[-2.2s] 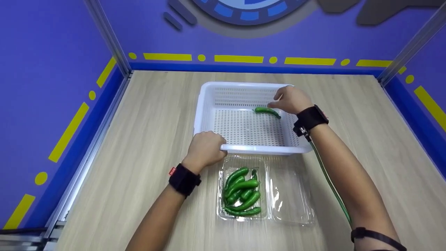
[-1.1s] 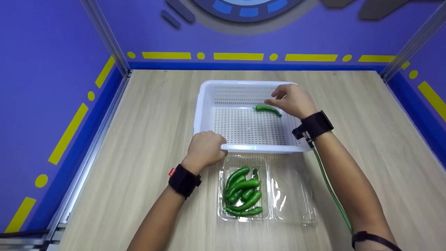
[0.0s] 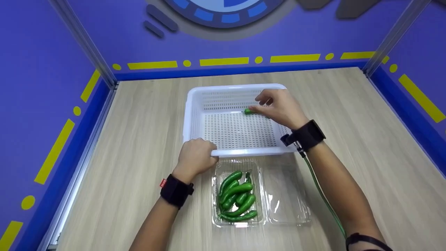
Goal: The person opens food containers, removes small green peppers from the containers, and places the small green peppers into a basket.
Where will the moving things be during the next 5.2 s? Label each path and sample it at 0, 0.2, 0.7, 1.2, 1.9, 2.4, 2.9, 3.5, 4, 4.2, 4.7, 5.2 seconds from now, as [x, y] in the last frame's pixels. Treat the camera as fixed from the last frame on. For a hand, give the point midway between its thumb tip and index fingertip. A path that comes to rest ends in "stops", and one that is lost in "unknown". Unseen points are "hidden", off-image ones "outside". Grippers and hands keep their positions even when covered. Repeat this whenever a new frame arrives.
right hand: [255, 109] [256, 110] [257, 115] [257, 120] [255, 133] [247, 153] [244, 161] [241, 182] [241, 188] stops

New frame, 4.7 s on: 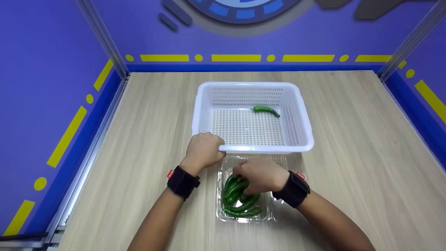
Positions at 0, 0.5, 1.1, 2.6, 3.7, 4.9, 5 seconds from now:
long curved green pepper: [240, 185] [240, 185] [240, 183] [244, 175] [249, 169] [259, 159] [260, 157]
right hand: [243, 190] [246, 189] [247, 186] [253, 177] [256, 173] [264, 165] [265, 163]

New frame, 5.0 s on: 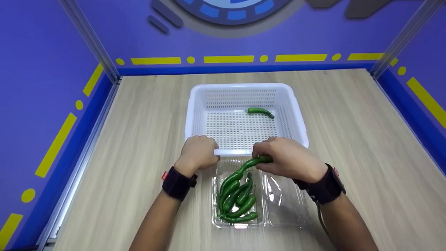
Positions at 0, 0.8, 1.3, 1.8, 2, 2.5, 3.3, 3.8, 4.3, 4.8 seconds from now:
long curved green pepper: [254, 161] [265, 140] [272, 130] [273, 123] [273, 118] [270, 114] [266, 109] stops
right hand: [259, 167] [269, 146] [275, 136] [276, 129] [277, 125] [274, 120] [270, 115] stops

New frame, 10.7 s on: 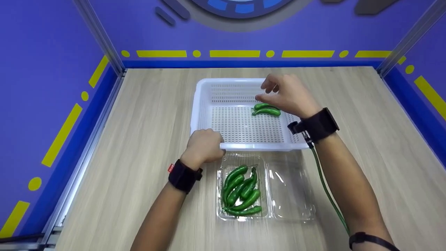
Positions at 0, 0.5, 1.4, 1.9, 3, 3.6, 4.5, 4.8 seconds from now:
right hand: [262, 98] [261, 109] [257, 133] [258, 139] [250, 158] [244, 173] [242, 179] [242, 180]

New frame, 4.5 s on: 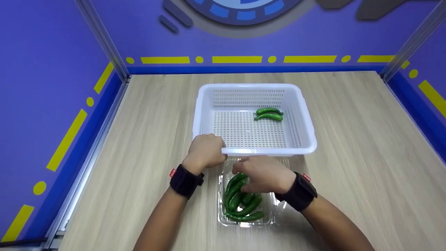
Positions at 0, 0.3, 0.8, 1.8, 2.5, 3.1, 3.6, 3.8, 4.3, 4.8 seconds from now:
small tapered green pepper: [236, 178] [236, 178] [236, 178] [238, 183] [237, 183] [237, 180] [239, 168] [239, 168] [242, 160] [246, 148]
right hand: [244, 184] [244, 186] [242, 187] [245, 182] [244, 182] [244, 180] [248, 172] [248, 171] [249, 162] [254, 150]

